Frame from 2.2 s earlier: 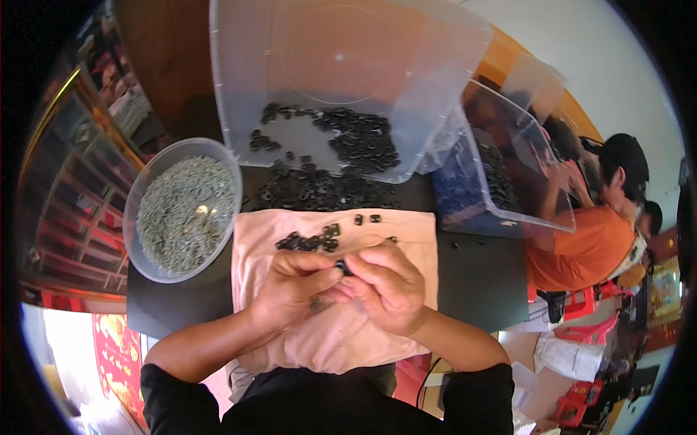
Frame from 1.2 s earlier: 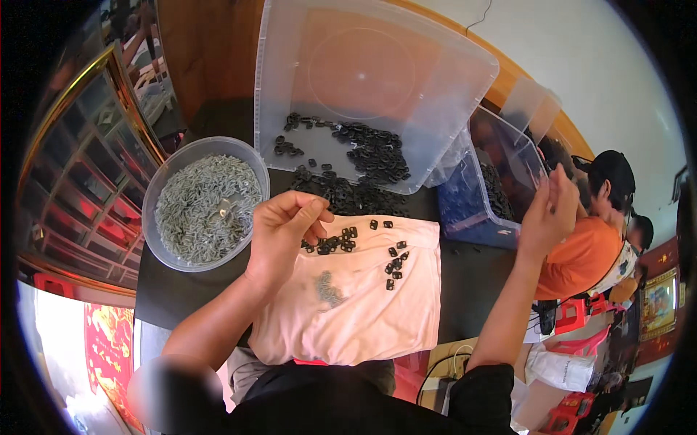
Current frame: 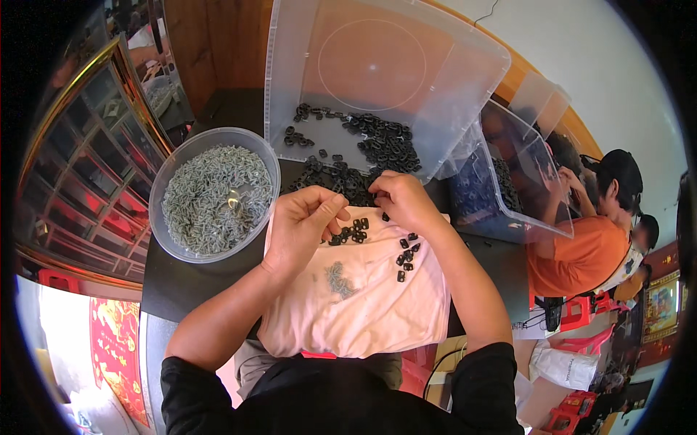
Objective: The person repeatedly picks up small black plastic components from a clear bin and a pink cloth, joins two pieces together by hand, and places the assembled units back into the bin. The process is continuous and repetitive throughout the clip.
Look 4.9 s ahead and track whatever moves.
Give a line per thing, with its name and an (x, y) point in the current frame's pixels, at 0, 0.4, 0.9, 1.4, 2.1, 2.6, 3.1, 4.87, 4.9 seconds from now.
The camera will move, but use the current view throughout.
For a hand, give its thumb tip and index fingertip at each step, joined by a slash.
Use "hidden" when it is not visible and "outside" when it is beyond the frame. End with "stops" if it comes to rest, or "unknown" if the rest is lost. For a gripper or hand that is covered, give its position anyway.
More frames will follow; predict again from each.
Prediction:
small black square plastic insert: hidden hidden hidden (415, 236) (400, 227) (378, 240) (378, 239) (417, 192) (411, 192)
left hand: (339, 197)/(345, 208) (346, 205)/(351, 212) (371, 241)/(373, 234) (361, 231)/(357, 232) (364, 251)/(367, 246) (362, 239)/(365, 241) (362, 236)/(367, 243) (332, 160)/(333, 157) (330, 152)/(331, 148)
right hand: (381, 199)/(377, 194) (386, 197)/(384, 195) (384, 240)/(383, 229) (421, 223)/(420, 218) (400, 234)/(402, 227) (382, 249)/(382, 238) (381, 249)/(382, 237) (418, 198)/(414, 188) (414, 198)/(410, 187)

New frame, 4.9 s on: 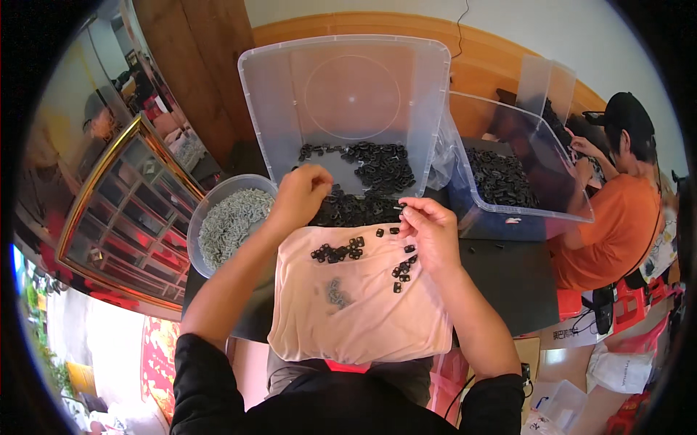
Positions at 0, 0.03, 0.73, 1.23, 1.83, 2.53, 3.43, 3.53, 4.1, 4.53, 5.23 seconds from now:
small black square plastic insert: (402, 206) (397, 206) (398, 207) (376, 234) (384, 227) (380, 231) (376, 237) (375, 237) (376, 235) (382, 230) (385, 228)
black oval plastic frame: hidden hidden hidden (365, 235) (360, 238) (353, 242) (356, 240) (359, 242) (364, 248) (356, 250) (355, 257)
left hand: (326, 190)/(328, 187) (326, 183)/(328, 180) (356, 173)/(355, 168) (355, 235)/(362, 224) (350, 255)/(356, 246) (348, 238)/(352, 232) (355, 246)/(359, 233) (356, 247)/(360, 235) (359, 254)/(364, 242) (346, 251)/(352, 240) (346, 253)/(350, 250)
right hand: (406, 211)/(401, 202) (402, 211)/(398, 202) (403, 211)/(399, 202) (381, 237)/(376, 231) (390, 231)/(385, 224) (386, 234)/(382, 228) (384, 242)/(377, 233) (384, 241)/(376, 230) (386, 238)/(377, 227) (391, 234)/(383, 223) (389, 229)/(382, 224)

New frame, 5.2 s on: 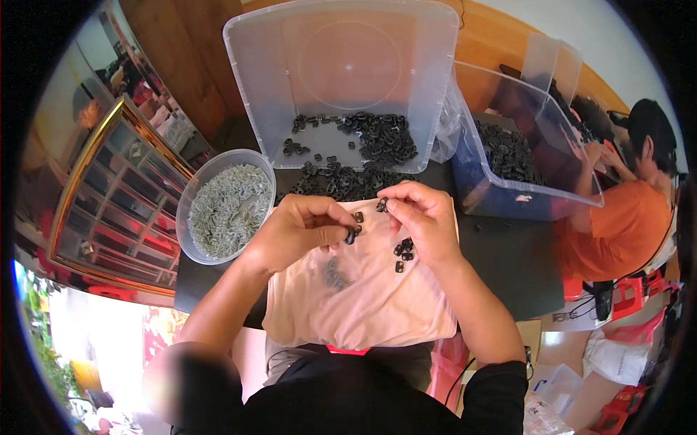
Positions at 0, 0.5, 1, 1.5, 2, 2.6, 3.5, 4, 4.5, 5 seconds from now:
small black square plastic insert: (382, 203) (363, 212) hidden hidden hidden hidden (355, 224) (357, 220) (355, 220) (362, 221)
black oval plastic frame: (350, 235) (326, 244) (329, 240) (341, 233) (346, 231) (339, 243) (349, 224) (351, 222) stops
left hand: (340, 231)/(344, 228) (321, 243)/(327, 236) (323, 239)/(331, 229) (335, 235)/(344, 223) (340, 234)/(350, 221) (337, 238)/(334, 230) (346, 231)/(344, 233) (341, 227)/(343, 223) stops
right hand: (386, 204)/(379, 199) (369, 211)/(361, 207) (370, 231)/(357, 227) (359, 245)/(359, 237) (360, 238)/(359, 234) (349, 244)/(353, 240) (361, 226)/(366, 225) (367, 224)/(367, 224) (364, 228)/(367, 227) (372, 225)/(368, 214)

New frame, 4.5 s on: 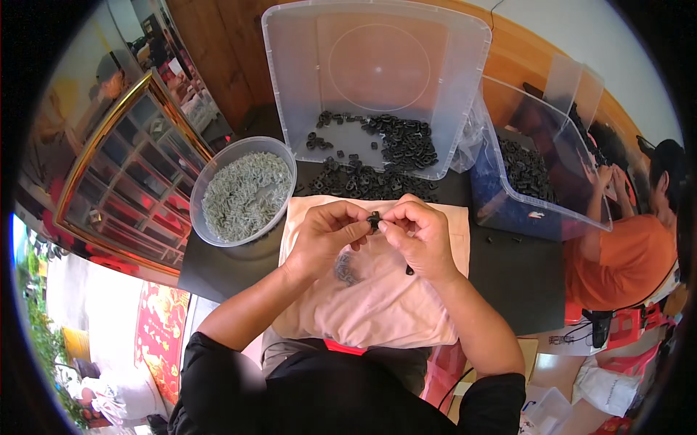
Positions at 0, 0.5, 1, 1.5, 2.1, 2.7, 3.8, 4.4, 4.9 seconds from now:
left hand: (366, 223)/(368, 220) (363, 223)/(367, 223) (369, 225)/(373, 226) (371, 229)/(372, 223) (373, 232)/(375, 227) (365, 223)/(371, 221) (373, 232)/(373, 227) (370, 238)/(377, 222) (372, 228)/(378, 222)
right hand: (384, 227)/(387, 226) (394, 224)/(391, 212) (387, 226)/(385, 217) (385, 231)/(387, 224) (384, 237)/(383, 228) (401, 220)/(395, 214) (387, 225)/(389, 226) (389, 225)/(390, 225) (384, 230)/(381, 222)

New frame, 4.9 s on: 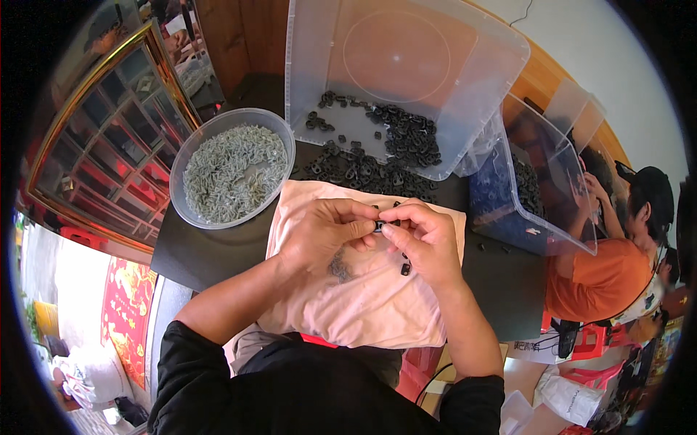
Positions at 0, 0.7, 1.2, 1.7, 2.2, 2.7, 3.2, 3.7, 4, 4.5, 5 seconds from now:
small black square plastic insert: (381, 225) (393, 221) (396, 223) (400, 224) (396, 228) (389, 223) (388, 225) (381, 232) (378, 239) (373, 247) (378, 235)
black oval plastic frame: (378, 226) (377, 225) (379, 226) (379, 228) (379, 227) (379, 224) (379, 224) (376, 231) (376, 239) (372, 247) (377, 235)
left hand: (372, 224)/(378, 218) (368, 228)/(375, 220) (370, 229)/(377, 220) (369, 231)/(381, 223) (371, 231)/(378, 222) (372, 228)/(376, 222) (372, 230)/(376, 223) (369, 236)/(374, 234) (369, 242)/(375, 242) (368, 251)/(372, 252) (373, 237)/(374, 239)
right hand: (386, 227)/(384, 219) (397, 231)/(396, 212) (396, 232)/(399, 221) (399, 233)/(404, 222) (396, 235)/(401, 225) (395, 232)/(394, 220) (392, 233)/(394, 224) (387, 241)/(388, 232) (381, 247)/(374, 228) (379, 252)/(370, 239) (381, 252)/(372, 226)

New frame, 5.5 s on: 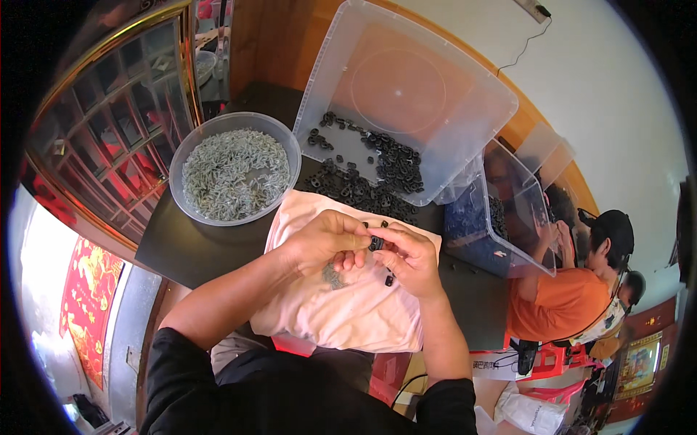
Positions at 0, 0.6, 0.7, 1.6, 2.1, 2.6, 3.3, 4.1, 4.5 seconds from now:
black plastic buckle piece: hidden hidden hidden hidden hidden hidden (390, 237) (375, 247) (372, 244)
left hand: (369, 240)/(369, 248) (368, 241)/(367, 251) (366, 237)/(367, 248) (364, 230)/(362, 235) (361, 218)/(360, 225) (363, 241)/(362, 240) stops
right hand: (376, 255)/(372, 232) (380, 258)/(381, 244) (386, 254)/(386, 240) (403, 184)/(403, 182) (391, 184)/(394, 181) (404, 171)/(407, 169) (392, 239)/(391, 239) (381, 251)/(387, 251) (373, 249)/(379, 255)

